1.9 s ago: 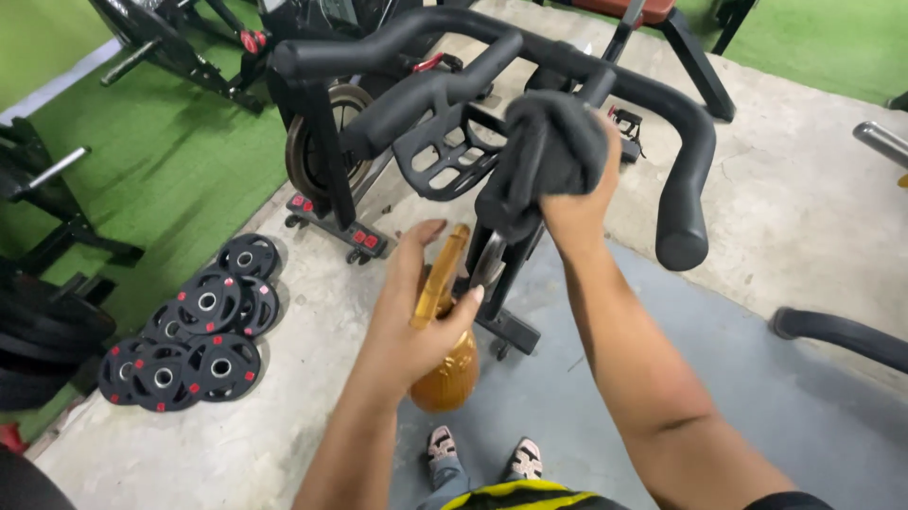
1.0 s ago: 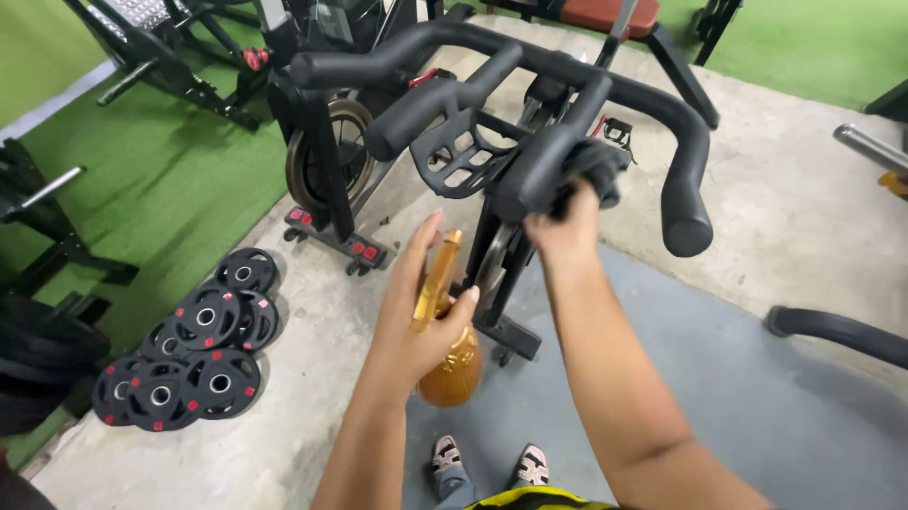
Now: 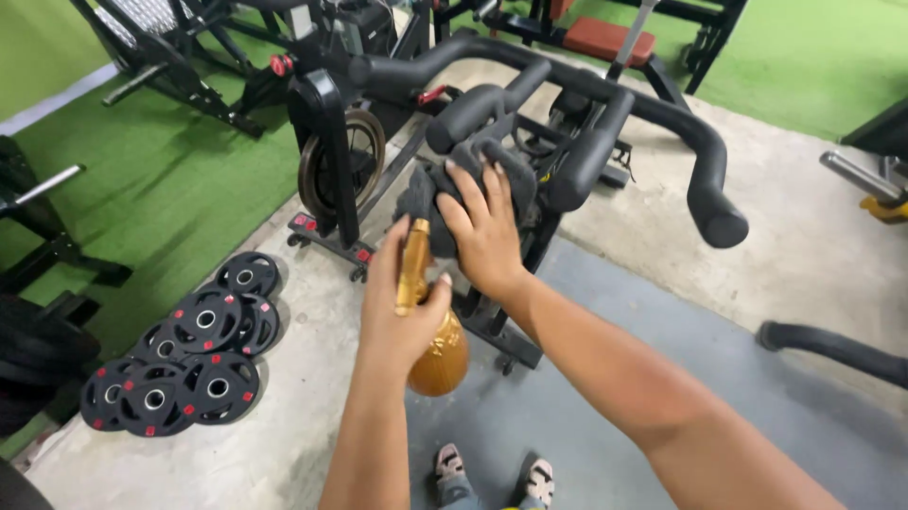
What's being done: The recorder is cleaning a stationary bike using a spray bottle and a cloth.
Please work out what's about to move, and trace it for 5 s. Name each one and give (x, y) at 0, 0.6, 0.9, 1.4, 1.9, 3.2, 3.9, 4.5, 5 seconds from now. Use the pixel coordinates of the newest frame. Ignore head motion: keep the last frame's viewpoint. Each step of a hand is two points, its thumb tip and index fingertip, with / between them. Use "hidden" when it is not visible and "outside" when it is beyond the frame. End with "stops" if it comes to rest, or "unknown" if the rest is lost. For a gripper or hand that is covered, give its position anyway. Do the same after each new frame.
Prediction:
gold spray bottle: (433, 334) (359, 331) (353, 325) (353, 324) (361, 320) (331, 310) (302, 333) (439, 329) (547, 330)
dark gray cloth: (465, 191) (439, 160) (463, 149) (432, 168) (444, 177) (436, 174) (319, 108) (469, 271) (621, 277)
left hand: (445, 278)/(408, 214) (379, 284)/(342, 216) (376, 279)/(344, 204) (375, 278)/(343, 212) (377, 274)/(345, 210) (341, 264)/(306, 205) (309, 292)/(276, 241) (444, 291)/(415, 249) (553, 283)/(542, 267)
right hand: (453, 219)/(442, 198) (448, 191)/(424, 159) (485, 188)/(490, 133) (428, 213)/(392, 189) (420, 202)/(403, 185) (401, 195)/(389, 183) (348, 129)/(333, 85) (500, 270)/(491, 244) (625, 276)/(613, 268)

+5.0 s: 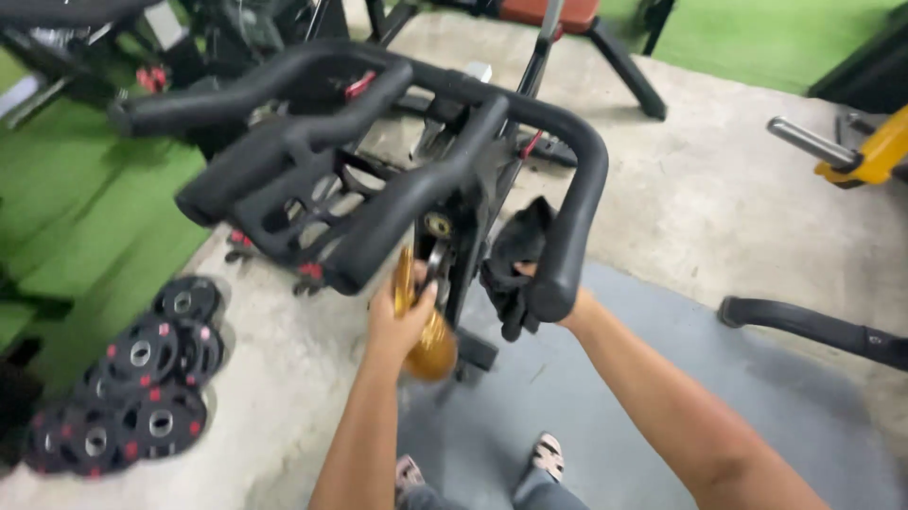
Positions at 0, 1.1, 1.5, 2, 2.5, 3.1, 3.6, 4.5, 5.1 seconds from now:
gold spray bottle: (426, 336) (515, 212) (510, 192) (555, 190) (561, 199) (549, 207) (556, 206) (558, 208) (548, 223)
dark gray cloth: (515, 266) (517, 44) (481, 57) (505, 24) (470, 96) (492, 50) (467, 80) (545, 129) (575, 55)
left hand: (431, 284)/(420, 265) (535, 144)/(510, 136) (523, 129)/(494, 127) (564, 130)/(527, 130) (558, 135)/(523, 135) (545, 144)/(519, 148) (555, 143)/(526, 148) (554, 154)/(523, 145) (548, 166)/(519, 161)
right hand: (517, 266)/(508, 256) (546, 54)/(521, 14) (450, 95)/(433, 90) (517, 25)/(501, 10) (487, 109)/(457, 87) (520, 56)/(486, 26) (502, 106)/(473, 104) (548, 178)/(505, 147) (588, 64)/(566, 49)

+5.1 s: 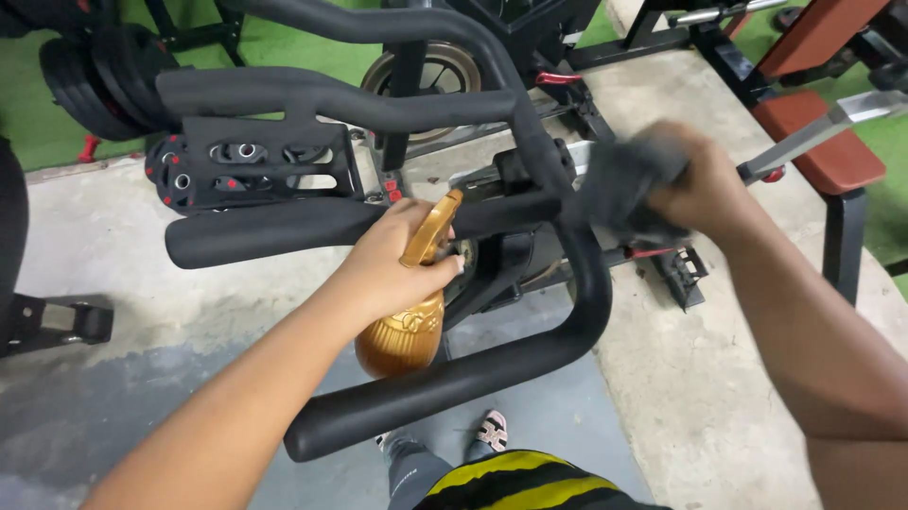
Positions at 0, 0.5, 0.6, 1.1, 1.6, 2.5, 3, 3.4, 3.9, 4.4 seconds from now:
gold spray bottle: (406, 309) (413, 295) (413, 296) (404, 293) (386, 283) (375, 254) (414, 207) (452, 207) (424, 186) (416, 172)
dark gray cloth: (624, 187) (520, 200) (543, 206) (589, 227) (566, 257) (516, 313) (734, 284) (541, 322) (545, 178) (566, 169)
left hand: (456, 263)/(443, 235) (463, 253)/(449, 228) (463, 252)/(450, 228) (459, 254)/(445, 228) (436, 256)/(440, 225) (426, 240)/(439, 209) (457, 183)/(469, 161) (496, 198)/(507, 180) (481, 175)/(484, 160) (460, 165)/(476, 141)
right hand: (633, 207)/(618, 174) (562, 230)/(530, 197) (592, 232)/(567, 202) (611, 246)/(595, 196) (597, 300)/(585, 256) (536, 338)/(550, 289) (726, 306)/(791, 291) (550, 314)/(548, 300) (520, 193)/(536, 188) (538, 167)/(569, 180)

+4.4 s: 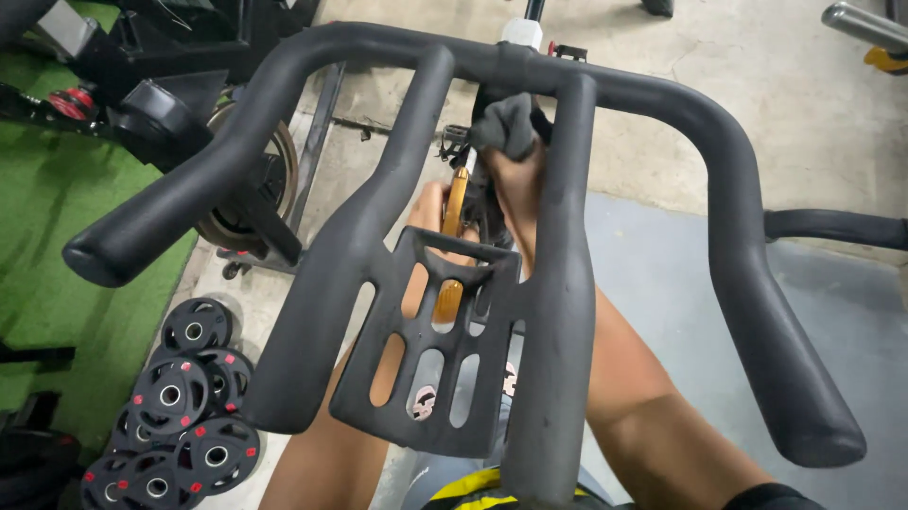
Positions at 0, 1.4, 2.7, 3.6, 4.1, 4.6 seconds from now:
gold spray bottle: (448, 288) (431, 238) (400, 280) (384, 304) (390, 262) (392, 247)
dark gray cloth: (506, 127) (529, 181) (500, 128) (494, 263) (543, 105) (533, 72)
left hand: (474, 235)/(458, 200) (390, 276)/(373, 248) (445, 223)/(416, 188) (406, 272)/(383, 242) (408, 238)/(387, 211) (405, 236)/(390, 211)
right hand: (484, 152)/(516, 133) (536, 169)/(528, 174) (498, 141)/(489, 120) (489, 242)/(493, 218) (514, 149)/(508, 92) (532, 119)/(524, 75)

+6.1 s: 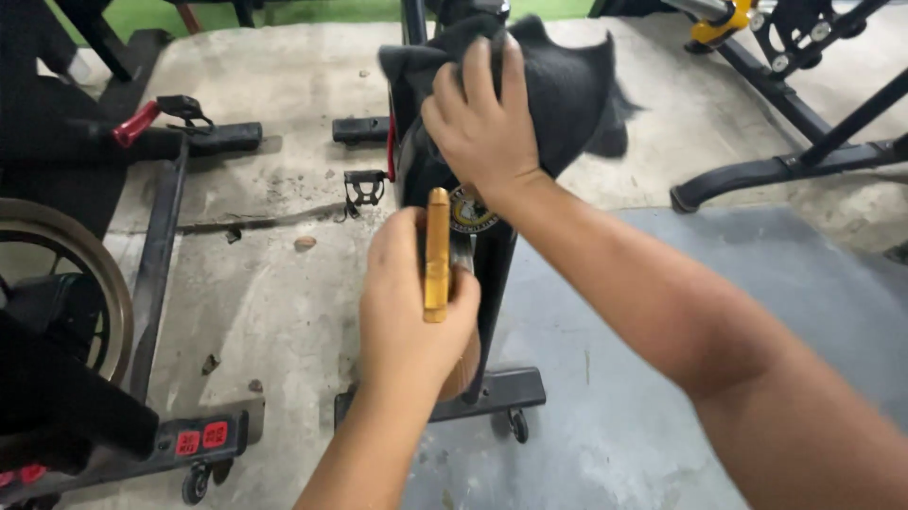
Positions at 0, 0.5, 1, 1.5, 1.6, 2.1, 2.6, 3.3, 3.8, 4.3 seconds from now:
gold spray bottle: (444, 300) (429, 324) (414, 331) (426, 346) (424, 348) (420, 345) (405, 377) (403, 424) (411, 426) (428, 399)
dark gray cloth: (532, 99) (483, 188) (467, 211) (529, 291) (527, 280) (491, 189) (468, 220) (453, 336) (411, 322) (485, 395)
left hand: (458, 265)/(422, 211) (440, 290)/(409, 240) (423, 292)/(388, 253) (434, 303)/(399, 263) (432, 305)/(398, 264) (431, 305)/(396, 267) (418, 342)/(386, 303) (415, 411)/(386, 378) (422, 424)/(394, 385) (432, 405)/(415, 364)
right hand: (455, 109)/(460, 94) (493, 228)/(475, 208) (400, 250)/(398, 217) (544, 262)/(526, 257) (547, 257)/(533, 248) (445, 258)/(445, 202) (456, 265)/(422, 223) (453, 395)/(429, 375) (433, 360)/(412, 315) (462, 437)/(456, 433)

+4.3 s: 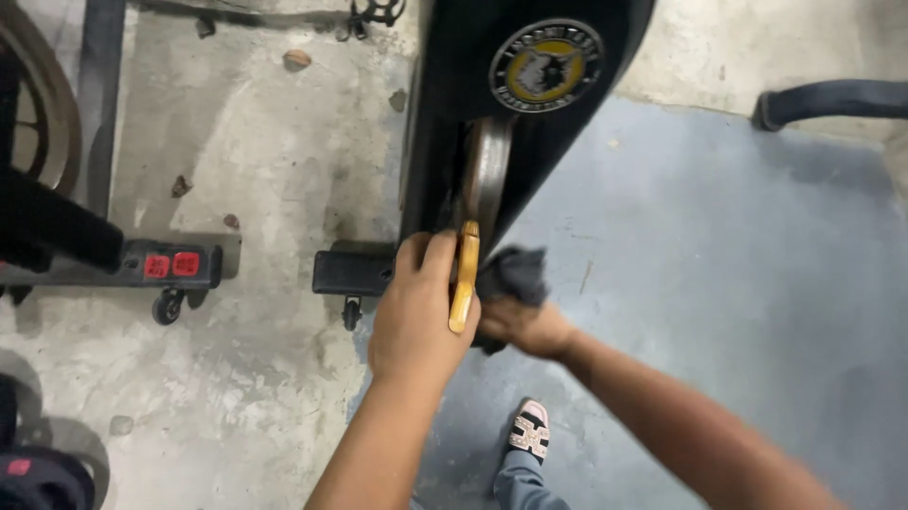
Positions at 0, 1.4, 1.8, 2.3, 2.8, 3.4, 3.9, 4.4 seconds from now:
gold spray bottle: (463, 286) (429, 261) (278, 326) (243, 322) (223, 298) (207, 300) (189, 325) (191, 331)
dark gray cloth: (514, 283) (562, 82) (382, 135) (355, 197) (352, 211) (353, 247) (305, 259) (289, 268)
left hand: (467, 294)/(452, 241) (438, 279)/(409, 218) (282, 326)/(249, 276) (250, 324)/(219, 284) (229, 303)/(207, 261) (215, 302)/(194, 267) (194, 309)/(180, 286) (200, 325)/(187, 300)
right hand: (481, 322)/(474, 316) (509, 133)/(498, 78) (323, 184)/(327, 158) (331, 238)/(325, 220) (341, 261)/(329, 233) (341, 277)/(336, 256) (302, 301)/(287, 259) (265, 302)/(259, 264)

